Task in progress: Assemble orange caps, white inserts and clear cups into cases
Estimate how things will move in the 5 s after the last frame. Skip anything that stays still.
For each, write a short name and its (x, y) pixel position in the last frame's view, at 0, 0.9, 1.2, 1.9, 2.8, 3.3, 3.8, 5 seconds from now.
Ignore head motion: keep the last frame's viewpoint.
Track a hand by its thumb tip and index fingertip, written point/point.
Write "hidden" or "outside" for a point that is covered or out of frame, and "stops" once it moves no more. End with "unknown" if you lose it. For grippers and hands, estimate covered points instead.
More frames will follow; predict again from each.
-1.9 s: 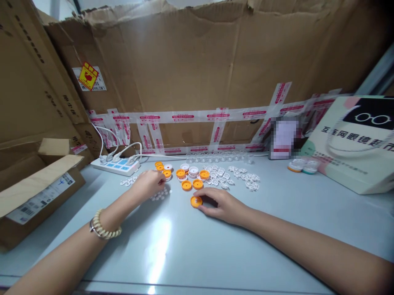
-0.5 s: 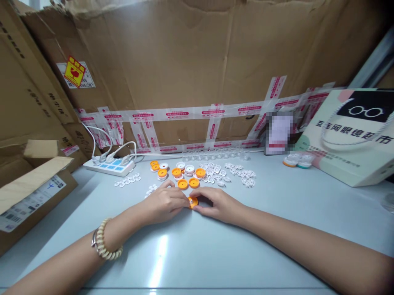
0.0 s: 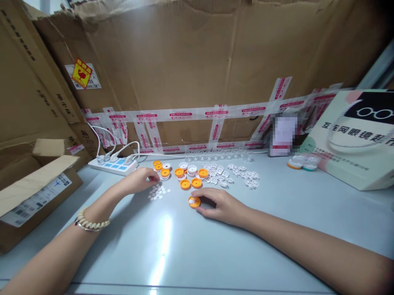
small white gear: hidden (192, 192) (197, 198) (194, 200) (194, 201) (195, 201) stops
left hand: (157, 182)/(160, 182) (184, 190)/(187, 189) (193, 198)/(195, 198) (189, 209)/(193, 207) (189, 207)/(192, 208) (189, 208)/(192, 208) (189, 208)/(192, 208) (191, 206)/(193, 202)
right hand: (199, 208)/(192, 202) (201, 199)/(196, 195) (203, 201)/(194, 199) (200, 200)/(196, 204) (200, 203)/(195, 205) (200, 204)/(195, 207) (204, 207)/(197, 209) (198, 209)/(197, 202)

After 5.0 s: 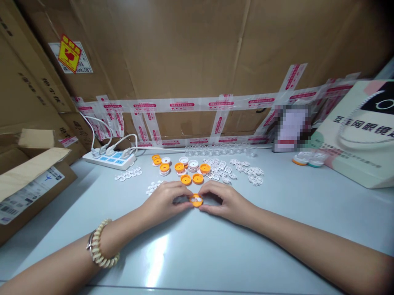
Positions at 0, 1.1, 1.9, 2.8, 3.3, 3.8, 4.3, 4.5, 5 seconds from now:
orange cap: (196, 200) (197, 201) (198, 202) (199, 202) (202, 203) hidden hidden hidden (207, 184)
round white housing: (183, 161) (184, 158) (190, 190) (197, 196) (199, 198) (200, 199) (199, 200) (198, 200) (202, 183)
left hand: (193, 203)/(195, 199) (187, 163)/(186, 156) (189, 187)/(197, 182) (197, 204)/(201, 195) (200, 206)/(204, 195) (201, 206)/(202, 200) (199, 204)/(201, 205) (198, 205)/(199, 203) (205, 192)/(205, 178)
right hand: (200, 207)/(199, 199) (201, 210)/(197, 193) (201, 209)/(196, 198) (201, 208)/(199, 199) (200, 208)/(199, 200) (202, 209)/(200, 200) (207, 206)/(199, 202) (206, 206)/(199, 201) (210, 184)/(204, 185)

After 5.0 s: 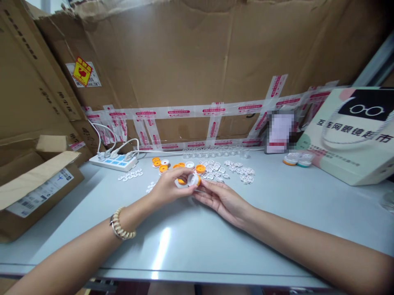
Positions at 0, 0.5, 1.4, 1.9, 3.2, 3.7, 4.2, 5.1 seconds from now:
round white housing: (193, 179) (196, 183) (194, 185) (197, 183) (195, 183) (192, 176) (176, 202) (178, 204)
left hand: (196, 187)/(196, 176) (199, 191)/(198, 179) (196, 192)/(195, 185) (196, 188)/(200, 181) (194, 189)/(201, 178) (193, 181)/(196, 172) (183, 212)/(179, 201) (193, 190)/(198, 189)

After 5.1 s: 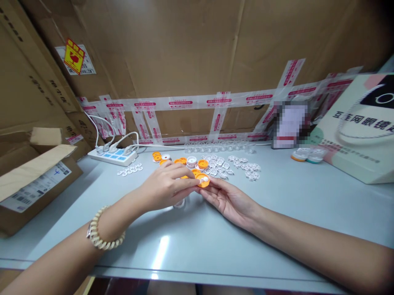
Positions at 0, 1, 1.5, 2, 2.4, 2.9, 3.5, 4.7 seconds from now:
orange cap: (203, 180) (203, 181) (203, 182) (202, 185) (202, 186) (202, 188) (201, 189) hidden
round white housing: (179, 202) (187, 176) (194, 181) (195, 183) (196, 184) (197, 186) (198, 188) (190, 197)
left hand: (196, 187)/(201, 186) (188, 183)/(190, 172) (194, 188)/(195, 176) (195, 191)/(197, 181) (196, 191)/(197, 183) (196, 192)/(200, 185) (194, 192)/(201, 187) (190, 202)/(202, 190)
right hand: (206, 178)/(202, 179) (207, 178)/(201, 177) (207, 178)/(201, 178) (204, 180)/(199, 182) (203, 182)/(199, 183) (201, 183)/(197, 186) (202, 185)/(197, 187) (219, 164)/(224, 171)

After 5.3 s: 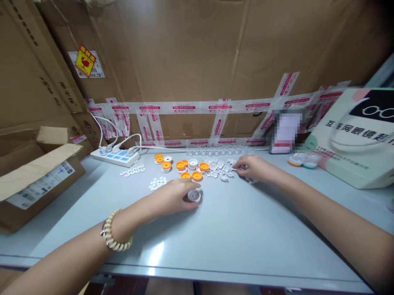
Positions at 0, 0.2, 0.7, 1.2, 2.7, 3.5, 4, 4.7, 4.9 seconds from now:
white lens holder insert: (235, 170) (233, 161) (201, 172) (194, 162) (198, 174) (201, 183) (204, 189) (203, 181) (204, 181)
white basket insert: hidden hidden hidden (222, 178) (203, 170) (205, 181) (207, 187) (206, 181) (206, 180)
left hand: (196, 204)/(203, 193) (202, 206)/(205, 184) (202, 178)/(205, 181) (196, 166)/(197, 174) (200, 177)/(200, 186) (199, 181)/(196, 194) (201, 189)/(199, 199) (203, 184)/(201, 191) (203, 178)/(199, 191)
right hand: (237, 170)/(233, 171) (233, 164)/(232, 166) (205, 171)/(199, 170) (223, 180)/(224, 180) (208, 171)/(201, 167) (208, 185)/(196, 179) (201, 192)/(205, 186) (199, 187)/(209, 175) (200, 184)/(208, 176)

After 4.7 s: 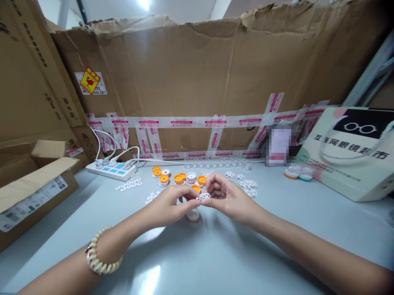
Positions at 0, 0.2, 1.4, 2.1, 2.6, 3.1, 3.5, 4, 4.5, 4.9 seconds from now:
white lens holder insert: (203, 197) (203, 197) (197, 186) (202, 192) (206, 200) (207, 202) (203, 195) stops
white basket insert: (206, 197) (206, 196) (199, 185) (204, 192) (209, 200) (210, 203) (204, 197) (204, 196) (203, 198) hidden
white basket insert: hidden hidden (217, 194) (213, 179) (209, 185) (203, 192) (203, 192) (202, 192) (202, 193) (206, 195)
left hand: (202, 200)/(201, 208) (202, 194)/(199, 208) (192, 185)/(193, 192) (197, 192)/(199, 195) (201, 201)/(202, 204) (202, 201)/(205, 204) (200, 197)/(203, 198) stops
right hand: (198, 204)/(209, 191) (200, 200)/(208, 192) (226, 194)/(227, 202) (220, 179)/(212, 178) (210, 188)/(204, 183) (207, 193)/(200, 189) (208, 198)/(202, 192) (210, 199)/(202, 194) (210, 201)/(200, 196) (206, 201)/(202, 191)

